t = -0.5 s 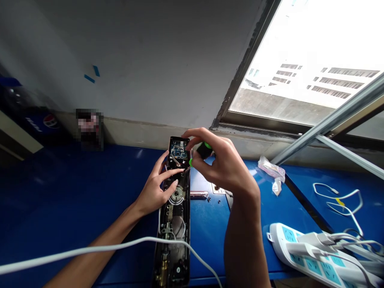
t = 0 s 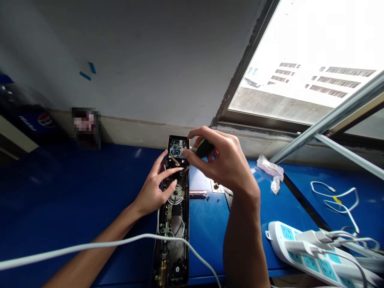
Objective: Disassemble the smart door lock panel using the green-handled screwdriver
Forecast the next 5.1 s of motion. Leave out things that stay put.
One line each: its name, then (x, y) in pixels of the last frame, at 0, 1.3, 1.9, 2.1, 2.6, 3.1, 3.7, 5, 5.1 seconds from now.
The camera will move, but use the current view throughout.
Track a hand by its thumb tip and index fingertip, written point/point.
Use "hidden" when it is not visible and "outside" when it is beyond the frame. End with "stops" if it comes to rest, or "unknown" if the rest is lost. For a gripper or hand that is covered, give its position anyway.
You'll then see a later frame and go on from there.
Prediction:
green and black screwdriver: (202, 150) (202, 153) (202, 150) (201, 148) (197, 147) (199, 144) (198, 144) (247, 161) (246, 160)
left hand: (177, 180)/(183, 169) (176, 181)/(182, 167) (176, 180)/(182, 167) (176, 180)/(182, 167) (178, 170)/(184, 169) (180, 172)/(181, 175) (178, 179)/(184, 174) (208, 181)/(211, 186) (208, 178)/(213, 183)
right hand: (192, 153)/(187, 142) (195, 157)/(189, 139) (197, 155)/(187, 136) (197, 150)/(190, 139) (191, 152)/(185, 136) (195, 150)/(188, 134) (196, 148)/(191, 138) (246, 164)/(243, 155) (244, 163)/(242, 153)

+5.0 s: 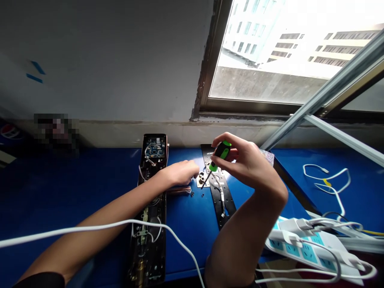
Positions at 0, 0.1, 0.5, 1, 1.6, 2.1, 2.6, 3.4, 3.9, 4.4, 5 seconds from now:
green and black screwdriver: (218, 158) (215, 157) (181, 143) (133, 151) (129, 154) (127, 160) (129, 161) (136, 155) (139, 154) stops
left hand: (189, 178)/(193, 182) (188, 176)/(194, 179) (146, 174)/(153, 172) (139, 187)/(146, 183) (136, 186)/(149, 177) (137, 185)/(144, 179) unknown
right hand: (216, 161)/(213, 151) (213, 160)/(211, 150) (178, 147)/(180, 128) (134, 155)/(121, 143) (122, 158)/(121, 148) (121, 167)/(111, 159) (125, 162)/(111, 150) (133, 161)/(120, 142) (137, 158)/(120, 144) (133, 155)/(122, 143) (134, 154)/(126, 144)

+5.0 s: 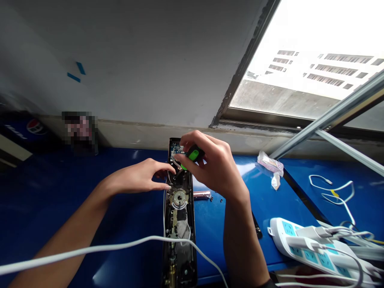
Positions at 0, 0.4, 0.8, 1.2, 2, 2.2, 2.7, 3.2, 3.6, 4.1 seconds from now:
green and black screwdriver: (190, 157) (191, 154) (215, 148) (239, 164) (238, 151) (219, 142) (201, 145) (203, 145) (200, 149) (200, 150)
left hand: (172, 188)/(177, 178) (174, 185)/(176, 178) (178, 175)/(177, 178) (204, 182)/(204, 189) (190, 173)/(194, 169) (180, 173)/(183, 166) (182, 178)/(188, 172) (179, 173)/(183, 165) (182, 171)/(183, 159) (182, 171)/(185, 163)
right hand: (185, 158)/(180, 148) (190, 159)/(180, 147) (215, 151)/(212, 138) (238, 166)/(233, 157) (233, 156)/(235, 136) (216, 145)/(219, 130) (199, 147)/(194, 136) (193, 146)/(201, 139) (195, 150)/(188, 144) (194, 154)/(186, 143)

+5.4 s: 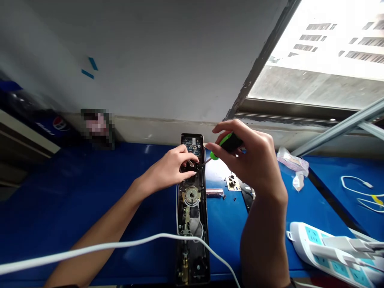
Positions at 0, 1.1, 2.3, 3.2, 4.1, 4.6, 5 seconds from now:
green and black screwdriver: (221, 148) (224, 147) (267, 161) (194, 142) (202, 143) (194, 149) (194, 153)
left hand: (195, 172)/(199, 163) (195, 173)/(199, 162) (224, 174)/(226, 182) (178, 170)/(187, 164) (182, 175)/(188, 167) (184, 177)/(186, 170) (185, 178)/(185, 171)
right hand: (217, 147)/(213, 136) (219, 146)/(214, 132) (265, 161)/(259, 151) (188, 145)/(186, 128) (184, 133)/(203, 133) (190, 149)/(177, 136) (189, 151)/(178, 142)

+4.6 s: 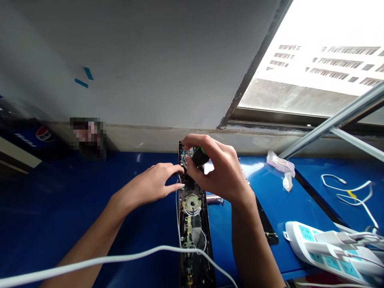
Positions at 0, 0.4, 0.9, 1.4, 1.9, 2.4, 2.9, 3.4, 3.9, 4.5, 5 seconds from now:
green and black screwdriver: (199, 158) (198, 161) (198, 160) (198, 156) (202, 155) (202, 154) (204, 153) (205, 153) (212, 150) (249, 162) (264, 168)
left hand: (185, 185)/(186, 178) (186, 186)/(185, 179) (186, 187)/(187, 178) (186, 187)/(188, 177) (186, 187)/(188, 176) (187, 186)/(188, 176) (186, 185)/(187, 174) (185, 184)/(186, 173) (188, 178)/(186, 171) (218, 183)/(220, 186) (224, 182)/(228, 189)
right hand: (194, 157)/(182, 145) (193, 160)/(182, 151) (194, 162)/(183, 149) (196, 158)/(184, 141) (196, 156)/(188, 143) (196, 159)/(191, 139) (199, 159)/(193, 140) (199, 157)/(192, 141) (210, 155)/(205, 132) (247, 165)/(238, 149) (259, 169)/(251, 154)

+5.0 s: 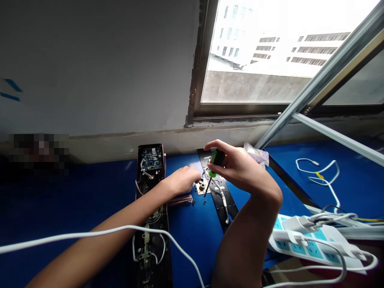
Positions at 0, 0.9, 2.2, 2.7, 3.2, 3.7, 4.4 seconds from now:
green and black screwdriver: (215, 165) (188, 140) (146, 149) (151, 149) (153, 150) stops
left hand: (192, 183)/(196, 189) (153, 170)/(157, 164) (151, 184)/(158, 173) (151, 185)/(157, 174) (151, 185)/(158, 173) stops
right hand: (211, 166)/(204, 152) (184, 139)/(189, 117) (139, 153)/(124, 133) (147, 152)/(137, 136) (154, 151)/(138, 129) (152, 151)/(134, 135) (149, 151)/(141, 135)

